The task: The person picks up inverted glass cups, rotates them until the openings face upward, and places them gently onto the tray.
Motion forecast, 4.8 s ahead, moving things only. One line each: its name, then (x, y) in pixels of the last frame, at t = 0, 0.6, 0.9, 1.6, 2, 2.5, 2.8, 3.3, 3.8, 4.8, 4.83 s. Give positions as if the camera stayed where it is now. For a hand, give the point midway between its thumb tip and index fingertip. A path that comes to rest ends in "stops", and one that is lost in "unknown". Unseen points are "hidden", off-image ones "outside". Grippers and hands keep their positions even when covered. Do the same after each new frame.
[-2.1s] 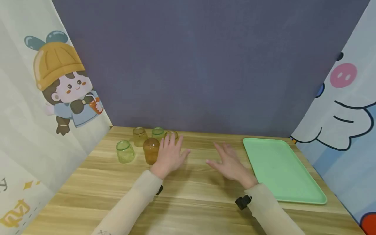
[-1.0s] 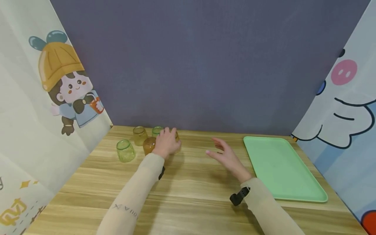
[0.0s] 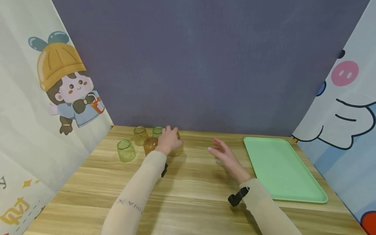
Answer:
yellow glass mug: (176, 142) (181, 143) (183, 142) (193, 144) (197, 145) (200, 147) (201, 147) (203, 149) (204, 151) (215, 157) (215, 157)
left hand: (181, 135) (181, 134) (182, 133) (189, 135) (193, 136) (196, 139) (195, 138) (195, 141) (197, 145) (191, 154) (190, 153)
right hand: (213, 143) (214, 143) (213, 142) (211, 141) (211, 141) (211, 141) (211, 142) (210, 144) (212, 146) (218, 153) (218, 153)

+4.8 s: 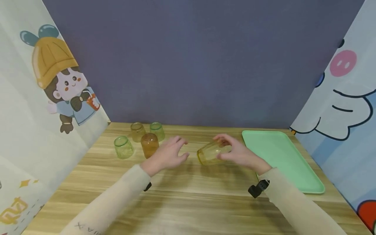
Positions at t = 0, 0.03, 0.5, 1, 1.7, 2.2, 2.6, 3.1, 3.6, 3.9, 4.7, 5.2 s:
yellow glass mug: (213, 153) (213, 153) (226, 155) (233, 157) (251, 141) (259, 138) (258, 146) (257, 169) (262, 163) (270, 151) (285, 132) (285, 133)
tall amber glass cup: (150, 146) (150, 146) (150, 146) (150, 146) (157, 143) (157, 142) (152, 147) (142, 154) (141, 155) (146, 151) (156, 143) (157, 143)
left hand: (189, 150) (188, 149) (171, 144) (161, 140) (161, 135) (161, 133) (158, 138) (151, 146) (152, 146) (155, 143) (162, 136) (162, 136)
right hand: (216, 148) (216, 148) (227, 151) (233, 154) (246, 142) (253, 139) (254, 143) (262, 155) (270, 151) (274, 141) (284, 128) (284, 127)

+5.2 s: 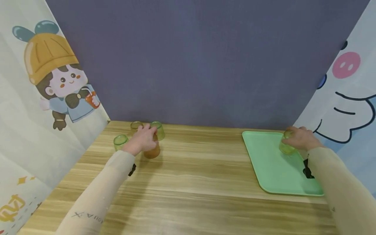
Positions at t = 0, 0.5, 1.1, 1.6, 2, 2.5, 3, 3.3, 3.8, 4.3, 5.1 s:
yellow glass mug: (288, 143) (281, 159) (276, 166) (278, 190) stops
tall amber glass cup: (151, 146) (144, 151) (142, 152) (146, 150) (146, 149) (149, 149) (148, 155) (144, 160) (149, 160) (158, 159) (163, 159)
left hand: (158, 139) (153, 144) (151, 144) (154, 139) (154, 139) (155, 140) (151, 146) (146, 149) (147, 149) (154, 147) (157, 147)
right hand: (289, 134) (288, 144) (288, 144) (279, 133) (274, 136) (269, 140) (261, 154) (252, 164) (248, 160) (244, 156) unknown

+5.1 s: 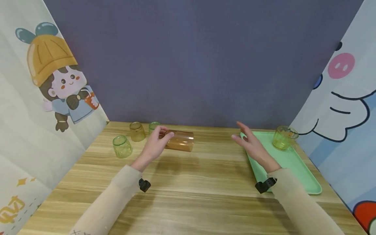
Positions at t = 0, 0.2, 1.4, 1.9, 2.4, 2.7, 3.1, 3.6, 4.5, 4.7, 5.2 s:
tall amber glass cup: (179, 141) (181, 141) (187, 143) (190, 143) (191, 144) (193, 145) (195, 145) (196, 146) (197, 147) stops
left hand: (172, 132) (173, 132) (180, 134) (182, 134) (184, 136) (186, 136) (188, 137) (189, 137) (191, 138) stops

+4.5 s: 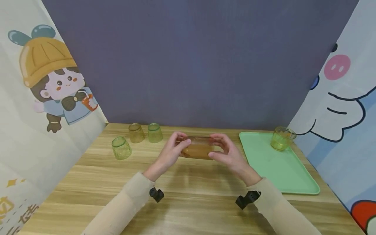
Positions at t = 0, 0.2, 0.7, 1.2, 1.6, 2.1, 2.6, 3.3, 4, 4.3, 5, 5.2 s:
tall amber glass cup: (197, 148) (198, 148) (198, 149) (202, 153) (207, 158) (214, 159) (222, 158) (233, 154) (241, 149) (244, 147) (254, 145) (257, 146)
left hand: (190, 139) (191, 139) (190, 142) (192, 147) (192, 147) (185, 146) (176, 143) (159, 138) (146, 136) (140, 135) (131, 139) (130, 140)
right hand: (211, 146) (212, 146) (211, 146) (213, 148) (215, 153) (219, 156) (224, 154) (236, 150) (244, 145) (246, 143) (255, 140) (257, 140)

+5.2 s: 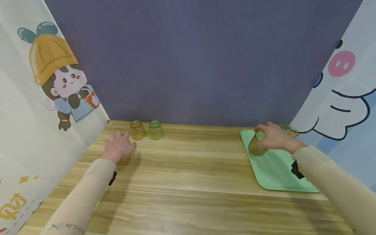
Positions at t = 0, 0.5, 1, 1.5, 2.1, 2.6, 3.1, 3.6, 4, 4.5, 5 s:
tall amber glass cup: (258, 144) (263, 143) (272, 144) (280, 146) (289, 149) stops
short green glass cup: (123, 145) (123, 145) (123, 145) (123, 145) (124, 145) (123, 145) (123, 145) (123, 145) (125, 145) (129, 143) (134, 143)
left hand: (132, 137) (131, 138) (130, 138) (129, 138) (128, 137) (128, 137) (128, 137) (129, 137) (130, 136) (134, 135) (140, 133)
right hand: (258, 138) (262, 137) (271, 138) (279, 140) (287, 142) (290, 142) (291, 142) (290, 142) (289, 141) (286, 139) (274, 139)

